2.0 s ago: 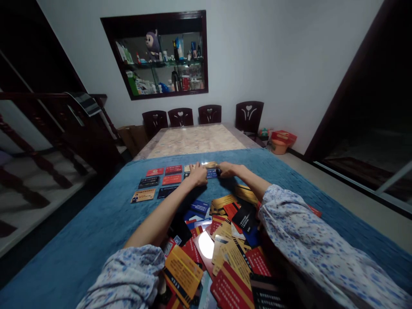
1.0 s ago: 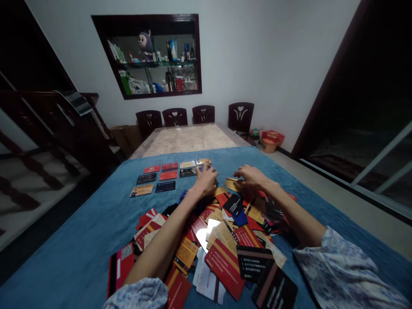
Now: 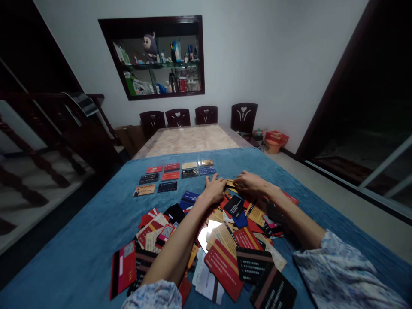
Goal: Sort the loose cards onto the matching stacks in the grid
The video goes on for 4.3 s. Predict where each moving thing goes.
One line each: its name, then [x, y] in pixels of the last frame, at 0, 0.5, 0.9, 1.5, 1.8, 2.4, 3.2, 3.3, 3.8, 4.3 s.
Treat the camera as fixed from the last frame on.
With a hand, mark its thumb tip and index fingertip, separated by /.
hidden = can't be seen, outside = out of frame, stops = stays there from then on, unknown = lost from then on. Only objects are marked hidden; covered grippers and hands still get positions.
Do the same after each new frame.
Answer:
gold card with black stripe: [230, 184] [227, 183] [228, 183] [229, 177] [230, 177] [228, 177] [222, 179] stops
left hand: [222, 189]/[228, 187] [223, 185]/[227, 186] [217, 183]/[224, 183] [221, 180]/[225, 177] [220, 180]/[224, 178] [217, 179]/[223, 173] [211, 179]/[216, 173] [211, 179]/[215, 174] [213, 184]/[217, 175] [215, 183]/[218, 175]

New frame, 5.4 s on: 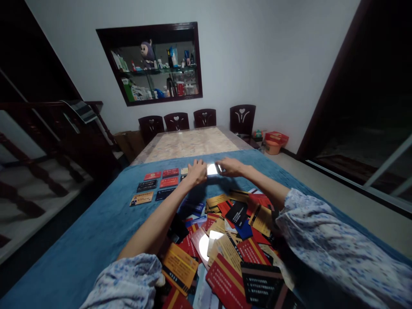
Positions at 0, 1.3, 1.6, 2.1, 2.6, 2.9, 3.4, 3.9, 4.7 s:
gold card with black stripe: [214, 169] [205, 166] stops
left hand: [204, 176]/[207, 171] [201, 171]/[201, 170] [201, 171]/[202, 170] [202, 172]/[202, 169] [199, 170]/[199, 168] [196, 174]/[197, 170] [184, 193]/[190, 188] [183, 206]/[191, 201] [186, 214]/[192, 209]
right hand: [222, 173]/[218, 171] [213, 170]/[210, 168] [213, 170]/[210, 168] [213, 170]/[210, 169] [215, 168]/[210, 161] [216, 166]/[210, 163] [204, 179]/[201, 181] [200, 207]/[200, 202] [195, 217]/[201, 207]

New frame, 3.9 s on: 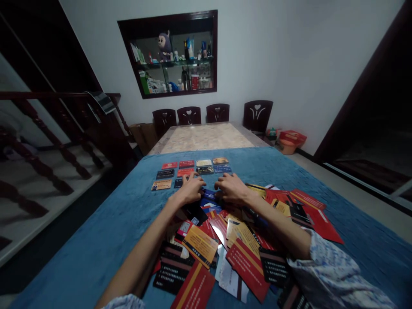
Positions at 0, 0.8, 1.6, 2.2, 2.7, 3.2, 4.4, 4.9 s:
blue card with white text: [209, 195] [210, 195] [210, 192] [210, 187] [210, 188] [210, 187] [216, 178] [222, 167]
left hand: [200, 193]/[207, 190] [202, 201]/[207, 197] [199, 191]/[206, 192] [199, 186]/[206, 181] [200, 192]/[205, 183] [204, 195]/[206, 182] [210, 186]/[211, 177] [215, 174]/[215, 168]
right hand: [216, 195]/[216, 191] [212, 204]/[216, 197] [219, 190]/[218, 194] [221, 186]/[216, 180] [218, 194]/[213, 180] [218, 193]/[213, 180] [224, 185]/[221, 175] [229, 173]/[227, 167]

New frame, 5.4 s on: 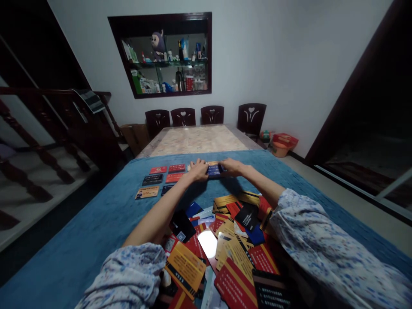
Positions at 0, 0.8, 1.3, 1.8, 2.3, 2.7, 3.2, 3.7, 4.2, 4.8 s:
black card with white text: [247, 216] [247, 216] [247, 216] [247, 216] [247, 216] [247, 216] [249, 213] [239, 209] [233, 207] [233, 208]
left hand: [207, 176]/[210, 169] [207, 179]/[210, 172] [207, 180]/[210, 173] [206, 180]/[210, 176] [216, 193]/[221, 187] [228, 211]/[235, 206] [242, 226]/[248, 224] [229, 217]/[230, 217] [232, 222]/[226, 217] [227, 215]/[222, 218]
right hand: [222, 175]/[219, 167] [222, 178]/[217, 172] [223, 177]/[220, 175] [224, 177]/[220, 169] [239, 184]/[235, 185] [250, 197]/[247, 200] [255, 206]/[247, 207] [250, 210]/[238, 206] [250, 210]/[232, 204] [245, 206]/[234, 206]

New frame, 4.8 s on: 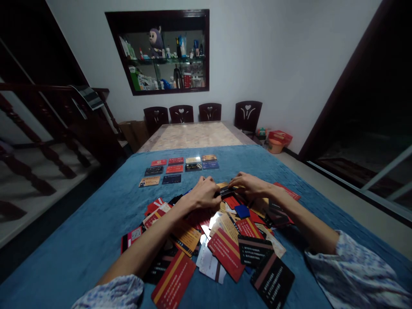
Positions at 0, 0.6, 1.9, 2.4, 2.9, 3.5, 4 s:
black card with white text: [225, 191] [224, 185] [208, 178] [202, 176] [198, 179] [193, 183] [192, 182]
left hand: [219, 197]/[215, 200] [212, 187]/[215, 191] [199, 183]/[202, 186] [197, 176]/[202, 173] [191, 178]/[194, 178] [182, 184]/[188, 179] [183, 189]/[188, 178]
right hand: [236, 191]/[227, 191] [234, 185]/[229, 187] [217, 176]/[215, 176] [208, 173]/[203, 171] [206, 180]/[203, 179] [199, 181]/[195, 177] [202, 187]/[195, 177]

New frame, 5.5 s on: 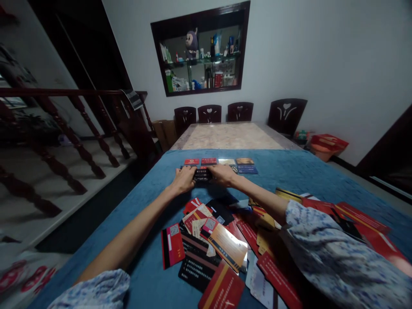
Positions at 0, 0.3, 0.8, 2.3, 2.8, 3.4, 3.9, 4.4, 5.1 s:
black card with white text: [202, 174] [193, 169] [187, 167] stops
orange card with black stripe: [228, 247] [228, 247] [228, 247] [228, 247] [228, 247] [228, 247] [228, 247] [230, 245] [215, 213]
left hand: [192, 181]/[198, 172] [186, 176]/[189, 169] [179, 173]/[184, 168] [181, 174]/[187, 170] [181, 175]/[184, 165] [191, 181]/[196, 177] [211, 202]/[213, 194] [226, 239]/[230, 212] [210, 211]/[213, 212]
right hand: [211, 181]/[209, 173] [201, 176]/[200, 168] [195, 173]/[194, 166] [195, 174]/[194, 170] [195, 173]/[196, 167] [210, 179]/[207, 174] [224, 191]/[220, 187] [225, 199]/[219, 197] [219, 223]/[215, 212]

